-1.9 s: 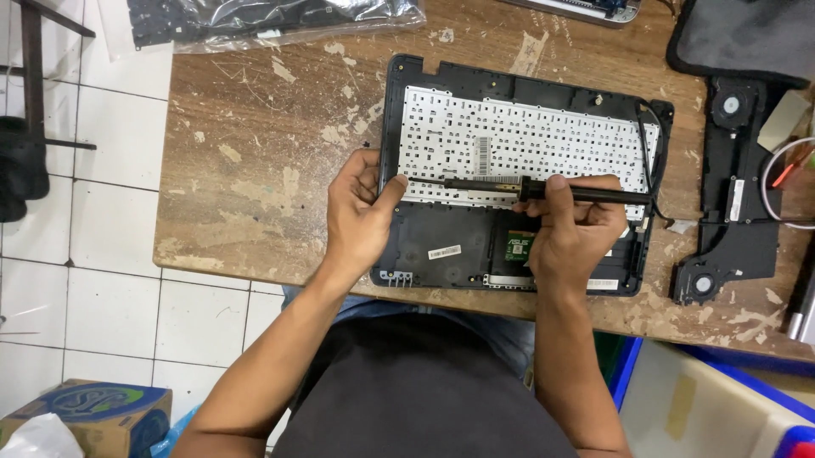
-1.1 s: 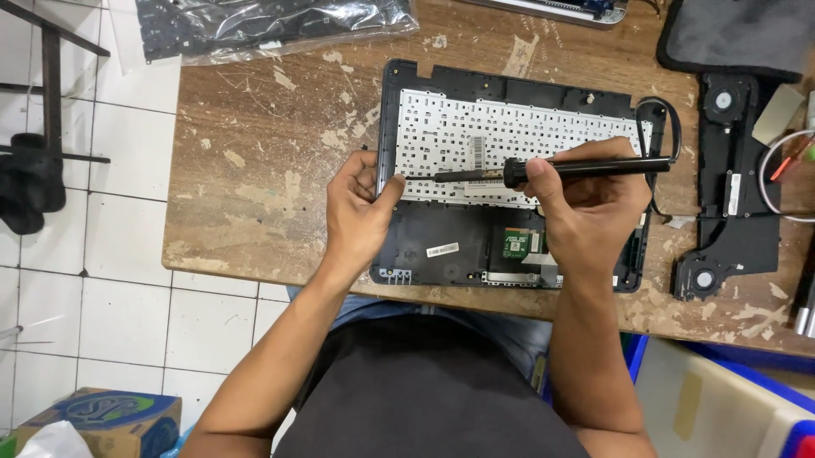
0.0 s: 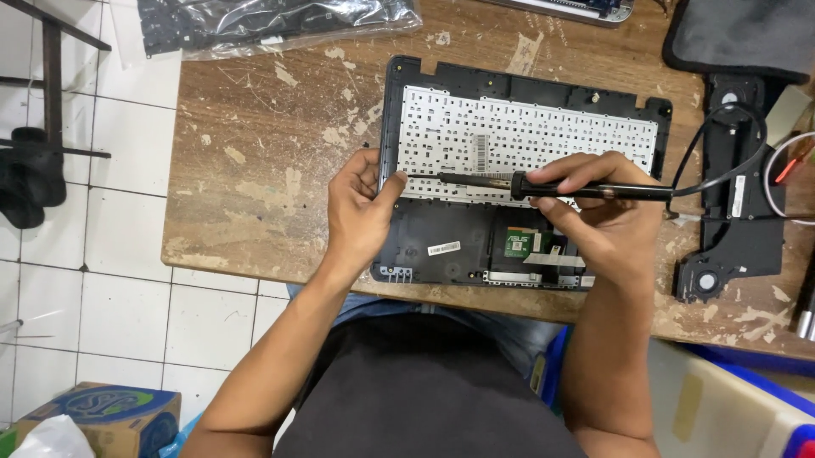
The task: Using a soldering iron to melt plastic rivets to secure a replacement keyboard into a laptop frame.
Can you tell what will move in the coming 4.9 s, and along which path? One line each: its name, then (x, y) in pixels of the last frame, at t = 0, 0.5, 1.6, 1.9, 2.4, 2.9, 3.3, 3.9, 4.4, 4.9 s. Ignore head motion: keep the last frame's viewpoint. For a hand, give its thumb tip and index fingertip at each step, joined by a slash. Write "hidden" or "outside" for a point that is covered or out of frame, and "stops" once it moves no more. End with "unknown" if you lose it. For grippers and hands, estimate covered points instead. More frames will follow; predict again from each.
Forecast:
black soldering iron: (525, 186) (546, 184) (526, 184) (526, 184) (523, 183) (526, 181) (526, 180) stops
right hand: (529, 197)/(558, 191) (565, 192)/(593, 181) (551, 182)/(564, 177) (550, 183)/(563, 177) (546, 181)/(560, 175) (551, 178)/(563, 176) (553, 178)/(563, 176) (549, 175)/(557, 173) (546, 174)/(557, 172) (542, 168)/(552, 169)

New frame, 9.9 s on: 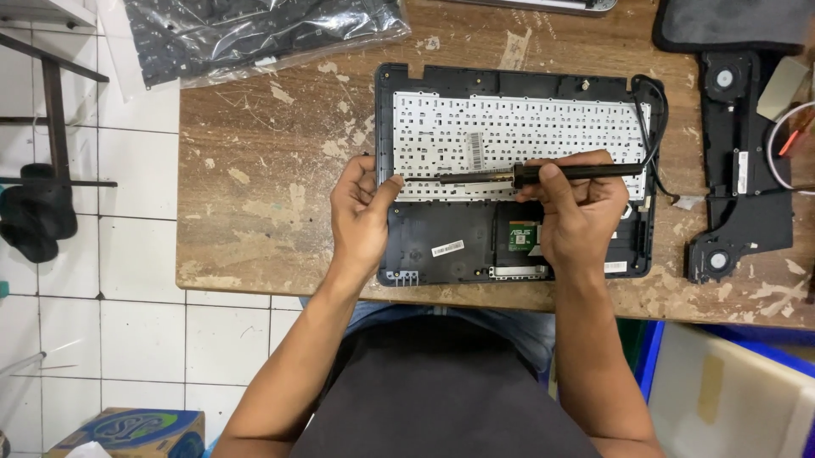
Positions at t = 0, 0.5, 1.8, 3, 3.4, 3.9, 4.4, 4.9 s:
black soldering iron: (522, 176) (522, 177) (571, 181) (539, 131) (553, 129) (558, 130) (557, 135) (530, 153)
left hand: (388, 178)/(384, 170) (394, 178)/(389, 168) (400, 183)/(391, 175) (381, 181)/(390, 163) (381, 183)/(390, 162) (379, 179)/(389, 161) (389, 176)/(399, 157) (402, 188)/(401, 165)
right hand: (548, 165)/(555, 165) (541, 172)/(558, 168) (599, 178)/(612, 177) (564, 114)/(570, 108) (584, 111)/(586, 107) (590, 111)/(593, 105) (589, 118)/(593, 111) (553, 138)/(564, 130)

